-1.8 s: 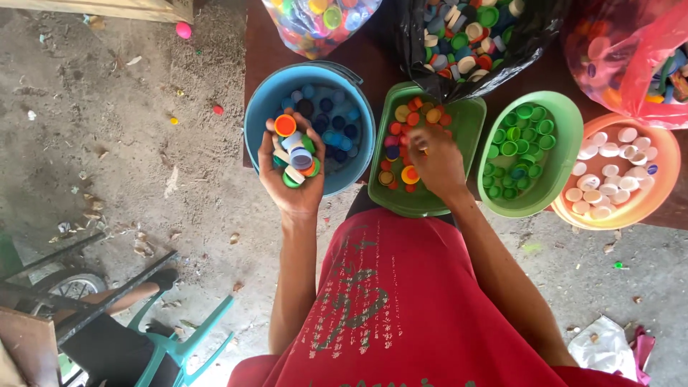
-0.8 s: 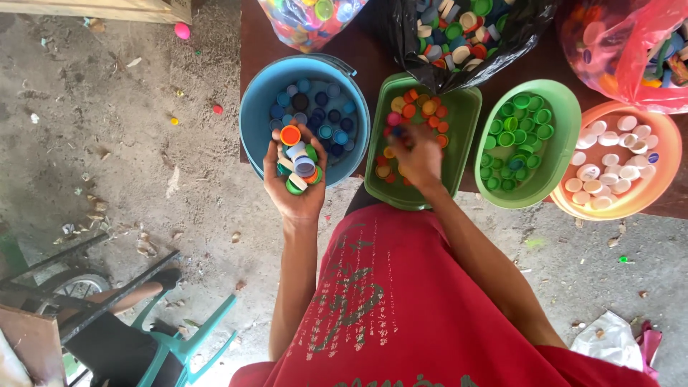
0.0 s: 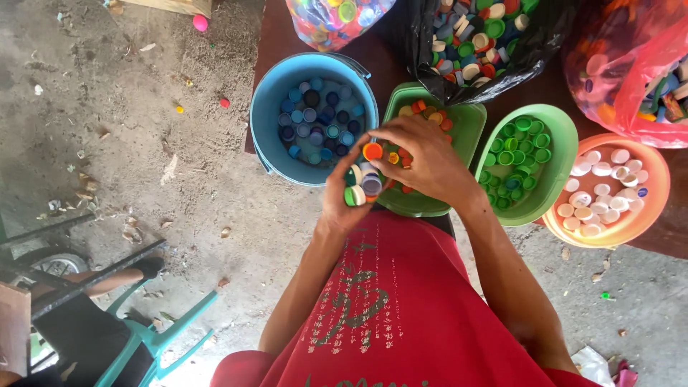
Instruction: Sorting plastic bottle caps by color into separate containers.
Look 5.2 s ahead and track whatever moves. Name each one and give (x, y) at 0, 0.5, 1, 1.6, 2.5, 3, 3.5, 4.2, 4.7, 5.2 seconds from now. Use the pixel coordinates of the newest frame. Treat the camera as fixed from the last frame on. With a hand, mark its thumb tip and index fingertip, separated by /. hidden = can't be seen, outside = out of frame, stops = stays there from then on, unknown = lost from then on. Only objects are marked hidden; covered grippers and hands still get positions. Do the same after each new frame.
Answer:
handful of mixed bottle caps: (362, 181) (392, 202) (397, 197) (393, 195) (395, 193) (393, 192) (394, 191) (392, 191) (388, 192) (384, 195)
yellow and orange bottle cap: (372, 152) (416, 163) (457, 174) (457, 178) (467, 168) (473, 166) (468, 168) (429, 150) stops
pale blue bottle cap: (371, 185) (399, 209) (402, 205) (401, 203) (403, 202) (400, 200) (403, 199) (400, 199) (322, 136) hidden
bright green bottle cap: (349, 197) (377, 213) (379, 209) (378, 209) (380, 206) (379, 204) (380, 203) (378, 203) (378, 202) (374, 199)
left hand: (350, 151)/(366, 134) (389, 169)/(404, 166) (394, 168)/(411, 160) (390, 167)/(407, 156) (393, 165)/(412, 156) (391, 163)/(409, 154) (392, 161)/(410, 154) (386, 162)/(407, 156) (384, 162)/(396, 159) (381, 160)/(401, 152)
right hand: (372, 162)/(371, 132) (412, 176)/(418, 150) (439, 170)/(459, 160) (441, 161)/(458, 162) (481, 151)/(465, 159) (494, 137)/(474, 156) (491, 140)/(471, 155) (401, 196)/(413, 185) (392, 169)/(389, 140) (376, 212)/(374, 187)

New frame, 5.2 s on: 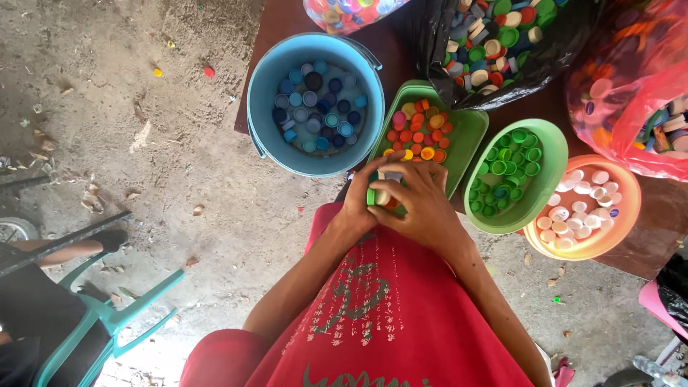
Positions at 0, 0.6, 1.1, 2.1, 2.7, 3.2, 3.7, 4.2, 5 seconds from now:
handful of mixed bottle caps: (381, 195) (398, 185) (400, 186) (484, 208) (475, 197) (469, 202) (479, 205) (468, 200) (443, 214)
bright green bottle cap: (371, 197) (519, 182) hidden hidden hidden hidden hidden hidden hidden
orange bottle cap: hidden hidden hidden (512, 235) (530, 219) (563, 198) hidden hidden hidden
cream white bottle cap: hidden hidden hidden hidden hidden (452, 200) (462, 202) (501, 212) (491, 175)
left hand: (383, 159)/(403, 152) (397, 157)/(415, 155) (396, 161)/(414, 160) (485, 186)/(502, 186) (472, 182)/(485, 175) (462, 184)/(475, 178) (471, 188)/(488, 186) (457, 184)/(477, 183) (431, 194)/(451, 196)
right hand: (374, 212)/(376, 187) (495, 199)/(536, 180) (404, 203)/(433, 196) (508, 256)/(522, 240) (524, 233)/(532, 226) (556, 206)/(567, 201) (521, 232)/(525, 203) (510, 232)/(518, 205) (495, 191)/(503, 171)

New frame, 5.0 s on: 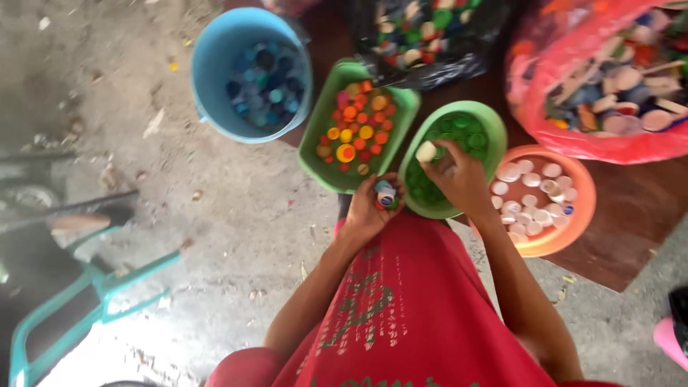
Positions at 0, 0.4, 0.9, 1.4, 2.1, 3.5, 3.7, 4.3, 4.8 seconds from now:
handful of mixed bottle caps: (386, 195) (405, 193) (408, 191) (427, 202) (426, 200) (339, 185) (327, 175) (280, 173) (242, 151)
cream white bottle cap: (427, 152) (475, 197) (607, 234) (546, 198) (546, 198) hidden hidden hidden hidden
small green bottle cap: hidden (413, 200) (415, 198) (435, 210) (444, 216) hidden hidden hidden hidden
teal green bottle cap: hidden hidden (262, 91) (262, 91) (262, 91) (262, 91) (262, 91) (262, 91) (265, 72)
white cap with blue label: hidden (405, 197) (407, 194) (426, 206) (423, 203) (338, 186) (326, 176) (281, 175) (244, 155)
turquoise bottle cap: hidden hidden hidden hidden hidden hidden hidden (279, 164) (242, 141)
left hand: (374, 174)/(394, 176) (396, 173)/(417, 176) (397, 170)/(418, 169) (421, 180)/(440, 183) (426, 182)/(438, 181) (336, 157)/(350, 165) (319, 154)/(334, 158) (273, 151)/(294, 156) (230, 131)/(258, 125)
right hand: (424, 165)/(434, 145) (474, 211)/(487, 192) (587, 238)/(613, 219) (472, 234)/(478, 224) (440, 225)/(456, 210) (324, 188)/(316, 165) (300, 171)/(291, 145) (231, 92)/(225, 76) (211, 65)/(212, 45)

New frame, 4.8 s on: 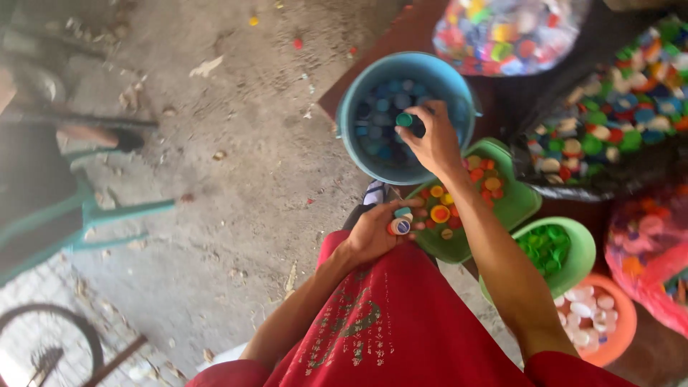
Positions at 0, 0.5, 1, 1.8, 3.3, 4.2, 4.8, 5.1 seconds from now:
handful of mixed bottle caps: (400, 223) (482, 255) (543, 306) (582, 343) (567, 301) hidden hidden hidden
white cap with blue label: (401, 227) (484, 258) (572, 330) outside hidden hidden hidden hidden
turquoise bottle cap: (403, 213) (477, 238) (529, 281) (571, 320) (554, 283) (445, 175) hidden hidden
left hand: (397, 200)/(423, 204) (484, 248)/(507, 238) (554, 300)/(559, 294) (605, 343)/(601, 341) (579, 291)/(580, 295) (426, 165)/(398, 129) (393, 152)/(378, 121) (384, 185)/(373, 157)
right hand: (399, 128)/(408, 110) (547, 286)/(595, 285) (557, 330)/(586, 327) (606, 381)/(607, 378) (589, 362)/(593, 362) (526, 287)/(529, 273) (592, 251)/(599, 243) (598, 151)/(651, 129)

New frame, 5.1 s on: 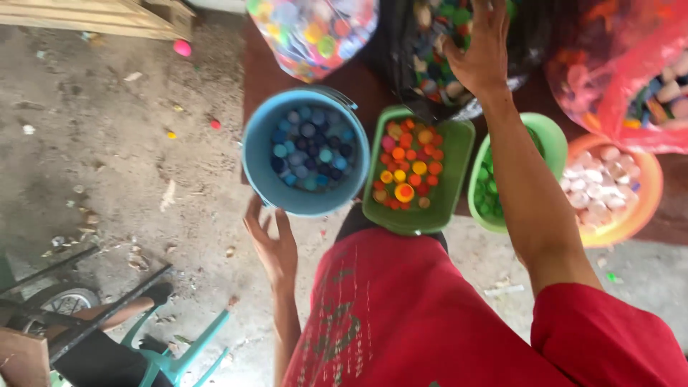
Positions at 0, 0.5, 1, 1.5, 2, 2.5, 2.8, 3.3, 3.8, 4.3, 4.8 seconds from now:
handful of green, white and blue caps: hidden hidden (485, 15) (471, 81) (474, 106) (497, 63) (487, 72) (491, 81) (498, 95) (500, 113) (507, 95)
green bottle cap: hidden hidden hidden hidden (496, 124) (565, 133) (565, 133) (565, 133) (565, 133) (565, 133) hidden
left hand: (280, 209)/(256, 194) (256, 236)/(235, 227) (265, 219)/(247, 206) (439, 78)/(443, 62) (449, 75)/(478, 69) (475, 46)/(503, 35) (468, 43)/(488, 35) (470, 53)/(498, 40) (487, 68)/(507, 62) (483, 103)/(500, 94) (484, 76)/(506, 58)
right hand: (452, 44)/outside (424, 53)/(450, 7) (469, 18)/(485, 4) (467, 85)/(477, 66) (465, 111)/(480, 87) (489, 65)/(515, 40) (537, 61)/(519, 38) (583, 92)/(555, 53) (540, 102)/(526, 79) (549, 97)/(542, 81) (584, 81)/(563, 60)

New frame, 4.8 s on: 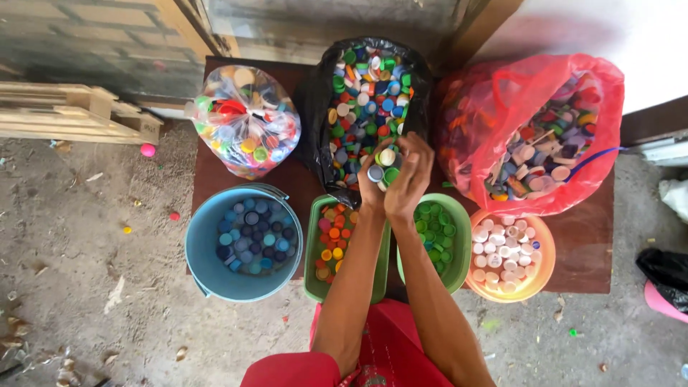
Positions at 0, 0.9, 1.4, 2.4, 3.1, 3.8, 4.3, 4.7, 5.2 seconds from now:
handful of green, white and blue caps: (385, 167) (352, 169) (336, 190) (400, 236) (407, 236) (409, 243) (410, 252) (411, 254) (415, 258)
white bottle cap: hidden hidden hidden (407, 252) (435, 267) hidden hidden hidden hidden
green bottle cap: hidden hidden hidden hidden (423, 245) (453, 270) hidden hidden hidden
green bottle cap: hidden hidden hidden (398, 242) (408, 248) (411, 254) (411, 265) (511, 277) hidden
left hand: (377, 153)/(389, 140) (337, 151)/(348, 140) (322, 174)/(334, 161) (395, 214)/(409, 209) (401, 217)/(415, 213) (403, 223)/(420, 219) (406, 233)/(423, 229) (407, 234)/(423, 232) (412, 239)/(430, 238)
right hand: (411, 155)/(401, 141) (426, 180)/(438, 168) (419, 247)/(426, 232) (428, 277)/(452, 257) (430, 279)/(448, 269) (454, 278)/(462, 270) (423, 271)/(431, 262) (515, 278)/(519, 277) (445, 266)/(459, 251)

